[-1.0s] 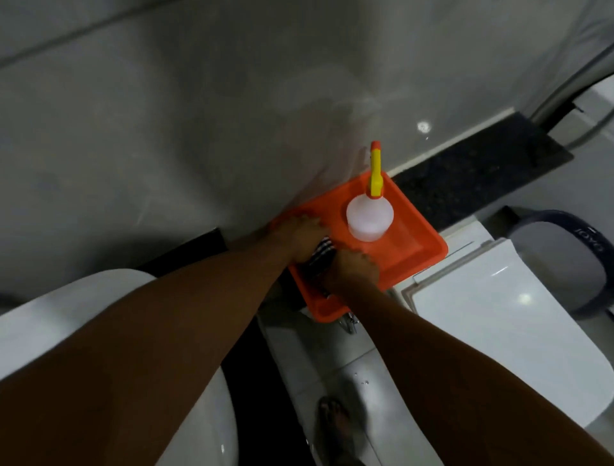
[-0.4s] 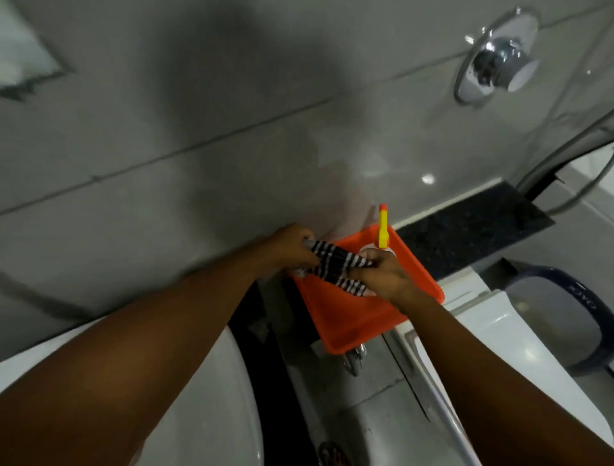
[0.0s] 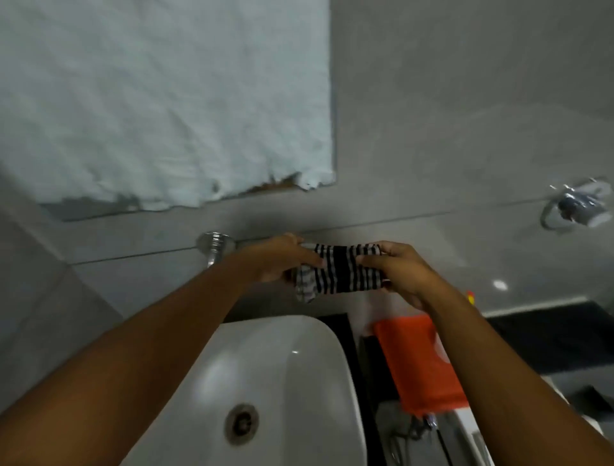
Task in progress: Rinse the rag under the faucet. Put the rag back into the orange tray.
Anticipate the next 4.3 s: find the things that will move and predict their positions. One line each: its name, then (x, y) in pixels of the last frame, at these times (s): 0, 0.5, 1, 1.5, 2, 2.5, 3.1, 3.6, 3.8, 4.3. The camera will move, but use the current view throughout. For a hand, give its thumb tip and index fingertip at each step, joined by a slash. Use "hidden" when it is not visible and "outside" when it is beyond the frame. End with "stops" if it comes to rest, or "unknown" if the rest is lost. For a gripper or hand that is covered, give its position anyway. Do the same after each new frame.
black and white checkered rag: (340, 269) (206, 245) (215, 247) (214, 250) (209, 305) (216, 250) (211, 309) (211, 339) (225, 385) (336, 314)
left hand: (323, 268)/(309, 265) (181, 241)/(169, 248) (217, 243)/(216, 257) (225, 247)/(214, 252) (217, 312)/(197, 296) (221, 250)/(217, 261) (217, 314)/(207, 300) (223, 350)/(211, 333) (241, 393)/(235, 388) (316, 310)/(334, 298)
right hand: (358, 262)/(356, 256) (226, 236)/(234, 233) (275, 232)/(266, 207) (266, 241)/(266, 202) (265, 243)/(266, 202) (265, 244)/(266, 202) (265, 245)/(267, 204) (268, 247)/(269, 206) (260, 264)/(264, 222) (349, 313)/(352, 309)

